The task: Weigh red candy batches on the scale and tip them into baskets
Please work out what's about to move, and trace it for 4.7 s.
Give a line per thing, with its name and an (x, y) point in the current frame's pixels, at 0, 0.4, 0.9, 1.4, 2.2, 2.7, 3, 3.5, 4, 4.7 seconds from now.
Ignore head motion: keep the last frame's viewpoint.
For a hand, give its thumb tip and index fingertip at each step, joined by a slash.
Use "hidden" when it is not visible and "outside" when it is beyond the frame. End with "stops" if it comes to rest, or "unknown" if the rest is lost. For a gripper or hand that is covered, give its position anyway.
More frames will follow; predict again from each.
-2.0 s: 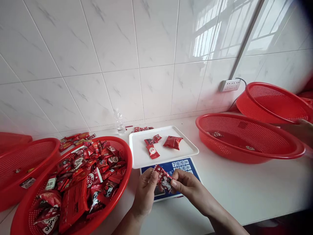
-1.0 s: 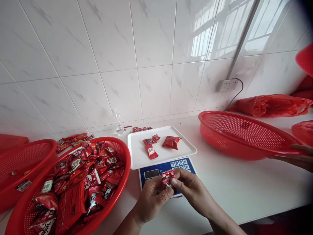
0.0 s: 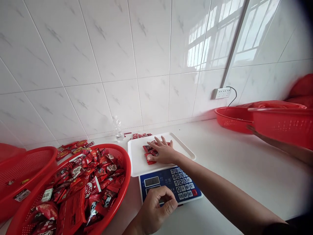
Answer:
bunch of red wrapped candies: (155, 151) (151, 150) (166, 133) (210, 136) (209, 141) stops
bunch of dark red candy packets: hidden hidden hidden hidden hidden hidden (113, 164) (137, 146) (157, 158) (155, 158)
small orange-red candy packet: hidden hidden hidden hidden hidden hidden hidden (148, 143) (180, 143) (180, 143)
left hand: (179, 201)/(176, 208) (180, 201)/(178, 206) (178, 200)/(177, 205) (181, 205)/(179, 209) (115, 171)/(119, 170) (123, 175)/(121, 166) (118, 169)/(116, 168) (140, 142)/(137, 140) (158, 160)/(155, 148) unknown
right hand: (148, 158)/(148, 142) (147, 154)/(145, 146) (165, 133)/(163, 131) (201, 128)/(204, 122) (168, 159)/(164, 156) (168, 159)/(165, 157) (168, 159)/(165, 157) (168, 159)/(165, 157) (168, 159)/(165, 155) (172, 155)/(170, 148)

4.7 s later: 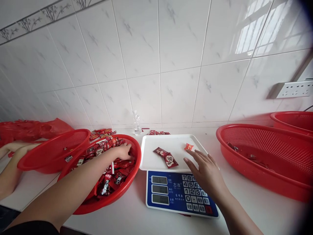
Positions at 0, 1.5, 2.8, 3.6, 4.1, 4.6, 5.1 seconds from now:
bunch of dark red candy packets: (166, 157) (172, 156) (176, 154) (169, 151) (119, 122) (71, 141) (69, 149)
right hand: (185, 159)/(185, 151) (187, 157)/(186, 151) (182, 162)/(177, 157) (186, 160)/(182, 155) (187, 158)/(184, 155) (184, 160)/(183, 156) (190, 156)/(187, 152)

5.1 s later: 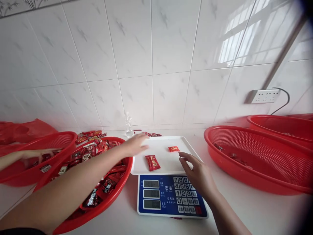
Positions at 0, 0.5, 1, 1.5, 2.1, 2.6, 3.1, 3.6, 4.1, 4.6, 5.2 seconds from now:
red candy packet with gold lettering: (153, 163) (166, 156) (147, 157) (48, 138) hidden hidden hidden hidden hidden hidden hidden
left hand: (147, 147)/(149, 138) (180, 154)/(178, 150) (161, 158)/(152, 156) (66, 125)/(60, 130) (85, 147)/(86, 145) (63, 139)/(68, 137) (116, 166)/(117, 158) (122, 169)/(120, 165) (111, 149)/(115, 145) (115, 161)/(118, 152) (113, 151)/(115, 149)
right hand: (181, 159)/(178, 154) (183, 157)/(178, 154) (180, 160)/(177, 156) (177, 161)/(176, 158) (176, 161)/(175, 159) (176, 162)/(175, 158) (175, 162)/(174, 160) stops

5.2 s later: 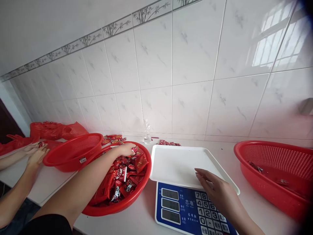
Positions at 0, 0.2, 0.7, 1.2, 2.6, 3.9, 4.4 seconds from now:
bunch of red and orange candies: (133, 151) (131, 145) (177, 168) stops
left hand: (134, 154)/(135, 153) (134, 149)/(133, 148) (164, 153)/(163, 151) (137, 163)/(142, 149) (145, 166)/(143, 164) (151, 154)/(154, 149) (130, 157)/(133, 151)
right hand: (198, 175)/(194, 172) (198, 175)/(195, 172) (198, 175)/(194, 172) (198, 174)/(194, 172) (197, 175)/(194, 172) (191, 183)/(186, 176) (190, 182)/(187, 169)

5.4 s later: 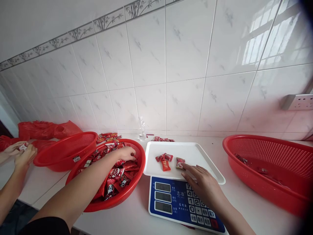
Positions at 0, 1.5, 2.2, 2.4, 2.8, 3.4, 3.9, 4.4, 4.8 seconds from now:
bunch of red and orange candies: (168, 161) (168, 161) (171, 163) (170, 165) (176, 162) (173, 161) stops
left hand: (135, 161)/(134, 160) (137, 149)/(135, 149) (179, 160)/(174, 152) (180, 152)/(175, 147) (181, 167)/(173, 152) (170, 142)/(170, 141) (139, 166)/(142, 165) (167, 215)/(175, 214) (173, 215)/(179, 217)
right hand: (184, 172)/(180, 165) (185, 172)/(181, 166) (186, 171)/(181, 164) (187, 170)/(183, 162) (185, 172)/(181, 168) (190, 167)/(186, 165) (188, 169)/(185, 169) (184, 168)/(180, 163) (177, 166)/(175, 155)

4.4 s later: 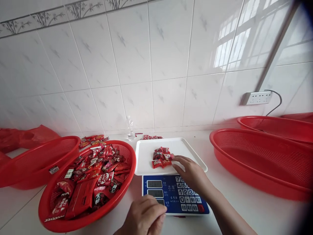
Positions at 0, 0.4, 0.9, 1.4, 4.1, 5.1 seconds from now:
bunch of red and orange candies: (162, 158) (162, 158) (159, 155) (166, 145) (238, 152) hidden
left hand: (161, 212)/(168, 210) (166, 211)/(172, 211) (166, 210)/(170, 212) (165, 207)/(169, 209) (167, 208)/(169, 212) (125, 171)/(132, 171)
right hand: (173, 163)/(169, 158) (167, 162)/(165, 152) (155, 159)/(154, 154) (163, 141)/(166, 143) (231, 137)/(232, 132) (169, 167)/(166, 164)

